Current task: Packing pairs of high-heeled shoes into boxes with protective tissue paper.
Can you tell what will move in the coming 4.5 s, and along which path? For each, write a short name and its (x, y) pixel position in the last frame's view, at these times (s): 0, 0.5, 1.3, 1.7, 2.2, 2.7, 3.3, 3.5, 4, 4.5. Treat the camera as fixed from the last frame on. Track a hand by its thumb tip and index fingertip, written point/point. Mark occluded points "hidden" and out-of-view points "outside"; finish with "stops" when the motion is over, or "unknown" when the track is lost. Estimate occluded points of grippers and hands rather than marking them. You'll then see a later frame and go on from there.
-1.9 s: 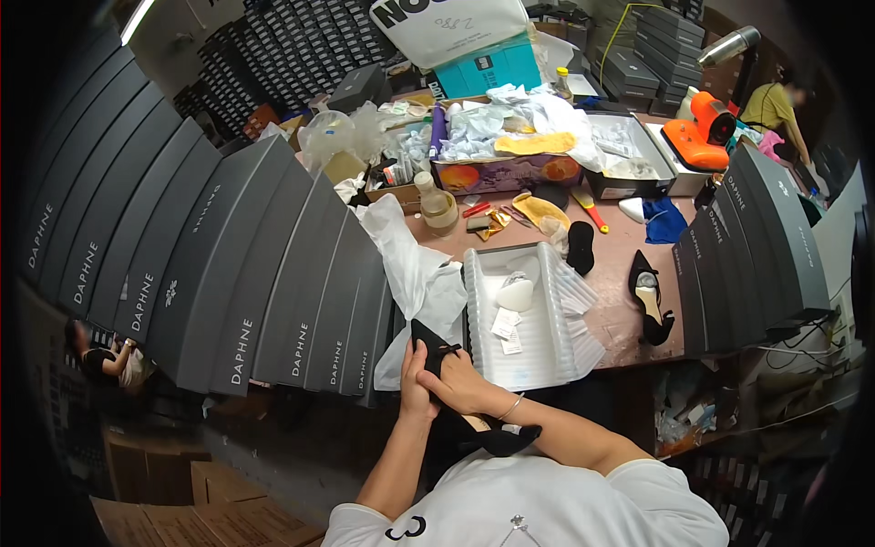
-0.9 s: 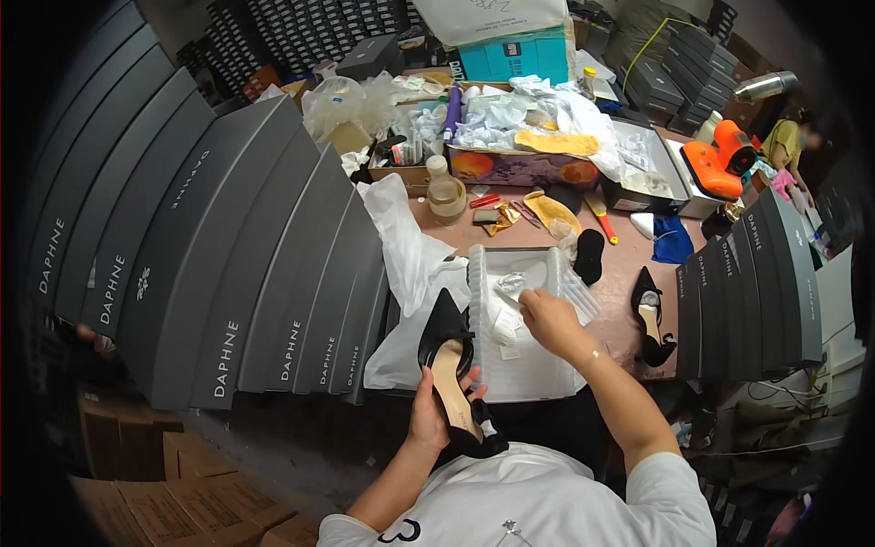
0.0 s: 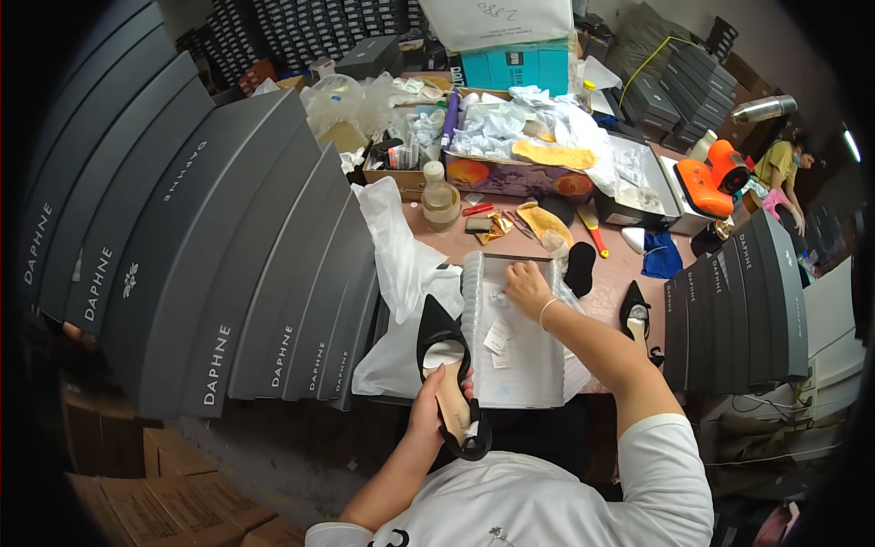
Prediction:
black high-heeled shoe: (450, 380) (468, 367) (455, 364) (439, 360) (457, 363) (457, 355) (472, 381) (481, 384) (493, 396) (506, 328)
white toe insert: (443, 356) (459, 341) hidden hidden hidden hidden hidden hidden hidden hidden
clear plastic shoe support: (500, 295) (500, 295) (449, 338) (434, 330) (451, 344) (458, 350) (467, 356) (478, 357) (491, 364) (497, 308)
left hand: (440, 364)/(466, 368) (440, 353)/(472, 355) (433, 349)/(462, 349) (422, 343)/(451, 345) (448, 359)/(459, 350) (454, 368)/(464, 360) (455, 369)/(477, 372) (461, 370)/(489, 377) (478, 379)/(502, 390) (494, 341)/(502, 341)
right hand: (517, 290)/(519, 286) (496, 363)/(488, 348) (493, 342)/(484, 329) (510, 379)/(507, 372) (475, 380)/(476, 356) (478, 394)/(481, 371) (485, 384)/(484, 364) (485, 382)/(491, 363) (500, 368)/(515, 315) (663, 352)/(671, 332)

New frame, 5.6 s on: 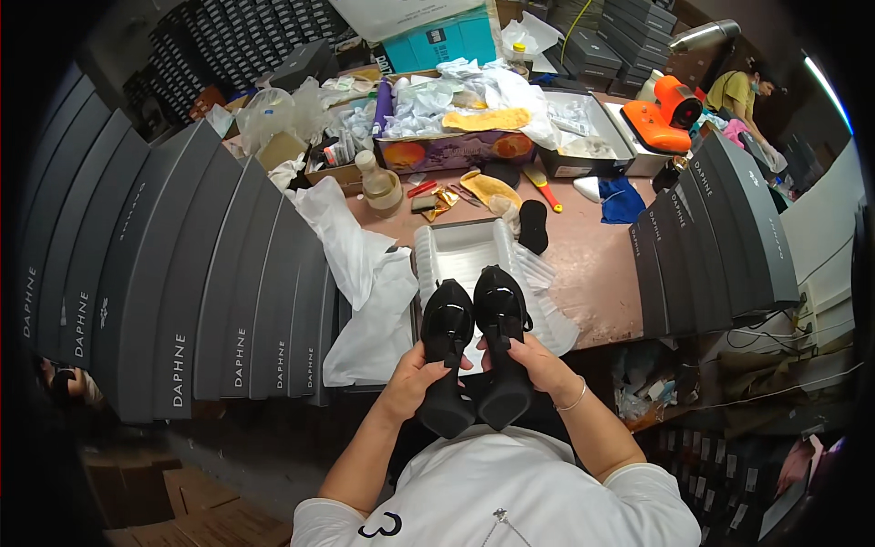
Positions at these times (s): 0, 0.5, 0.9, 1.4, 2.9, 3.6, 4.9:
black high-heeled shoe: (446, 356) (442, 318) (468, 287) (439, 281) (406, 366) (373, 319) hidden
black high-heeled shoe: (502, 345) (598, 275) (603, 259) (603, 259) (603, 259) (564, 275) (424, 328)
black oval sponge: (533, 226) (533, 226) (530, 222) (529, 188) (412, 358) (613, 334) (597, 223)
left hand: (449, 361)/(458, 340) (438, 319)/(445, 306) (470, 298)/(473, 293) (455, 299)/(455, 294) (381, 329)/(404, 339) (511, 305)/(513, 290) (375, 291)/(425, 288)
right hand: (509, 335)/(483, 346) (582, 270)/(590, 273) (529, 225)/(538, 201) (529, 188)/(530, 169) (437, 367)/(410, 342) (592, 314)/(575, 307) (597, 240)/(596, 217)

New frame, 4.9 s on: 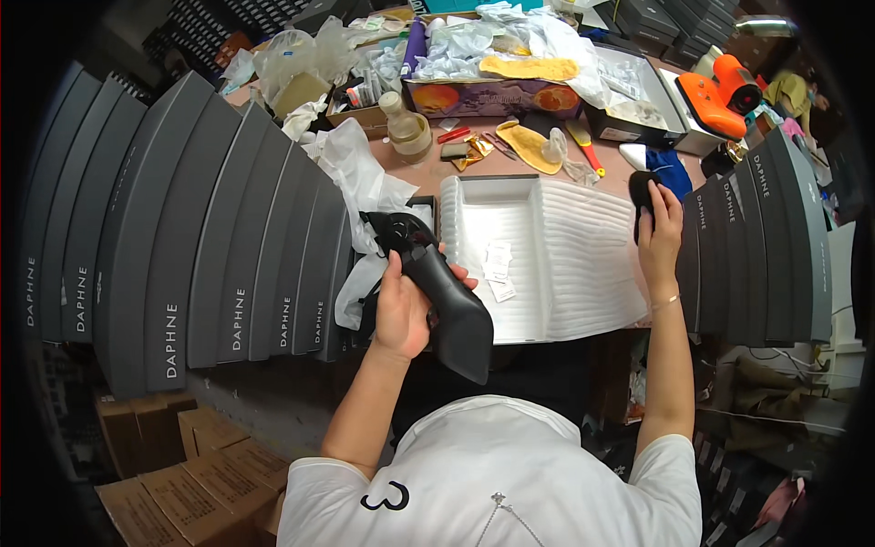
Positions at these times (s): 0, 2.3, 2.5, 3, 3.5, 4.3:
black high-heeled shoe: hidden (418, 322) (427, 323) (447, 317) (453, 274) (451, 328)
black high-heeled shoe: (440, 294) (506, 310) (509, 314) (547, 296) (570, 236) (585, 245)
black oval sponge: (643, 198) (643, 259) stops
left hand: (389, 250)/(446, 249) (392, 344)/(416, 345) (393, 347)/(428, 341) (410, 344)/(448, 326) (442, 327)/(453, 294) (424, 338)/(416, 277)
right hand: (640, 217)/(643, 191) (529, 380)/(480, 353) (531, 374)/(481, 353) (566, 366)/(534, 323) (576, 271)/(589, 226) (510, 377)/(514, 323)

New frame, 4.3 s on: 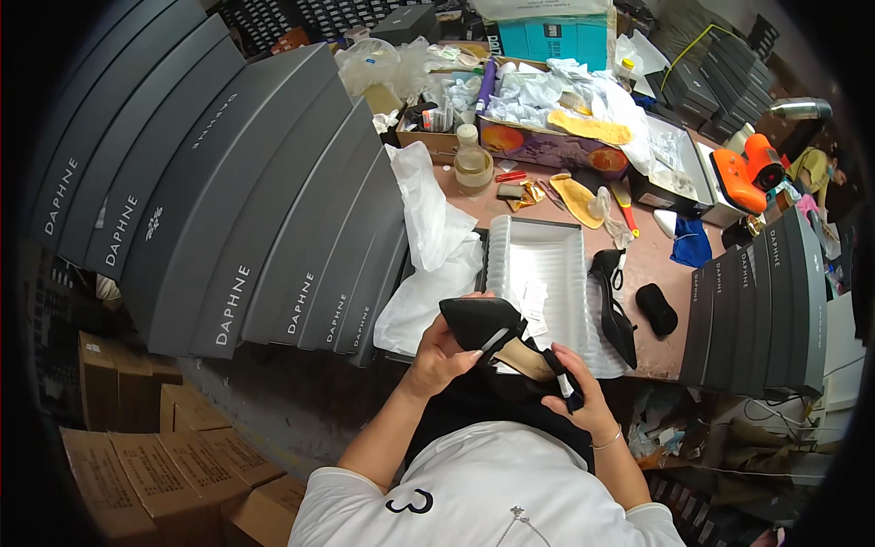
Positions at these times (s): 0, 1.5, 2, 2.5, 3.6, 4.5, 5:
black high-heeled shoe: (509, 349) (657, 327) (633, 355) (635, 403) (618, 435) (601, 379) (558, 337)
white tissue shoe bag: (429, 208) (496, 183) (557, 302) (540, 294) (558, 313) (590, 306) (557, 313)
left hand: (479, 355)/(481, 299) (493, 216)/(500, 208) (556, 359)/(559, 334) (555, 336)/(558, 325) (576, 326)/(576, 320) (570, 360)/(595, 344) (561, 448)/(581, 436)
right hand: (541, 405)/(553, 355) (641, 412)/(641, 346) (652, 430)/(625, 376) (656, 483)/(629, 425) (661, 492)/(629, 439) (638, 419)/(589, 382) (528, 334)/(551, 289)

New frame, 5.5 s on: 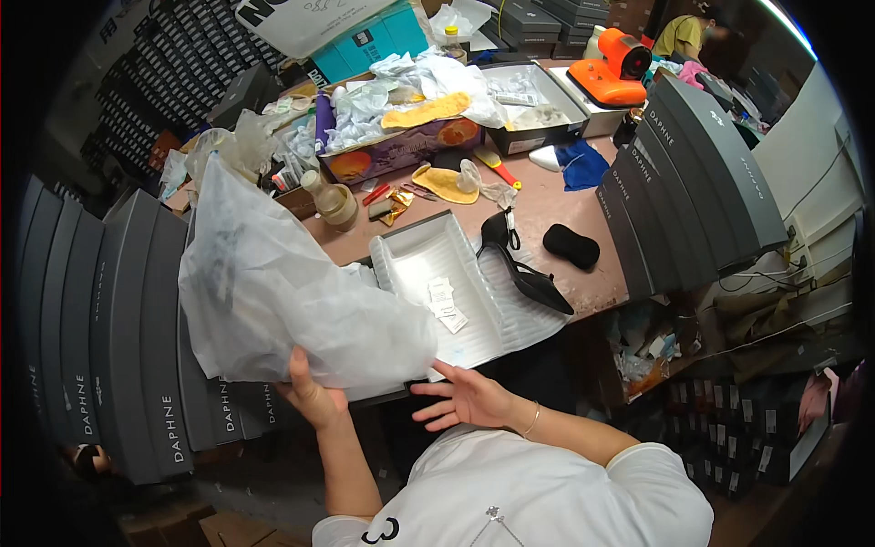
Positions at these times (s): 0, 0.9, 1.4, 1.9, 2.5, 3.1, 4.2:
black high-heeled shoe: (321, 335) (432, 294) (435, 283) hidden hidden hidden hidden
black high-heeled shoe: (520, 267) (520, 267) (520, 267) (507, 250) (364, 311) (457, 284) (461, 344)
white tissue shoe bag: (294, 301) (435, 301) (438, 286) hidden hidden hidden hidden
white tissue shoe bag: (350, 341) (350, 341) (350, 341) (350, 341) (350, 341) (358, 336) (395, 275)
white ribbed foam sheet: (489, 294) (455, 300) (443, 298) (469, 298) (502, 277) stops
left hand: (304, 348)/(291, 326) (416, 357)/(420, 356) (441, 361)/(429, 356) (473, 321)/(459, 292) (427, 367)/(406, 335) (341, 281)/(341, 284) (379, 336)/(377, 314)
right hand: (456, 359)/(422, 363) (444, 344)/(449, 320) (441, 330)/(447, 314) (522, 294)/(535, 267) (488, 332)/(468, 275) (553, 295)/(498, 297) (541, 317)/(491, 324)

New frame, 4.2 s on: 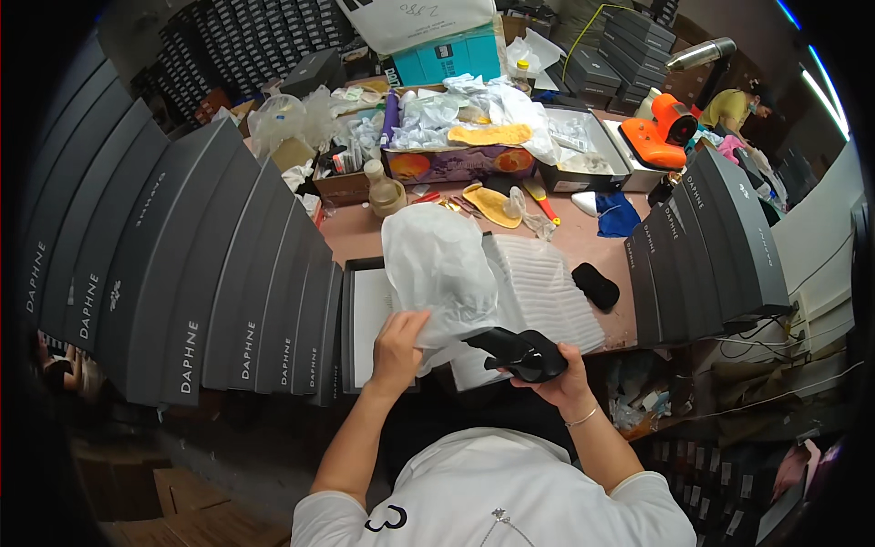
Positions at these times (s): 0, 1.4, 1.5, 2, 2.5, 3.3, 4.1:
black high-heeled shoe: (499, 342) (422, 306) (475, 341) (465, 300) (466, 311) hidden hidden
white tissue shoe bag: (437, 273) (423, 328) (463, 333) (462, 304) (466, 315) hidden hidden
grey DAPHNE box lid: (372, 325) (372, 325) (372, 325) (372, 325) (372, 325) (369, 295) (458, 317)
white ribbed foam sheet: (530, 298) (530, 298) (530, 298) (530, 298) (551, 298) (463, 317) hidden
left hand: (409, 325)/(415, 304) (372, 356)/(361, 310) (393, 341)/(397, 284) (482, 313)/(454, 298) (490, 318)/(464, 288) (344, 369)/(351, 339) (418, 323)/(425, 327)
right hand: (565, 338)/(519, 336) (519, 380)/(488, 363) (529, 383)/(513, 342) (475, 363)/(492, 322) (553, 376)/(546, 370) (444, 330)/(451, 275) (480, 299)/(487, 304)

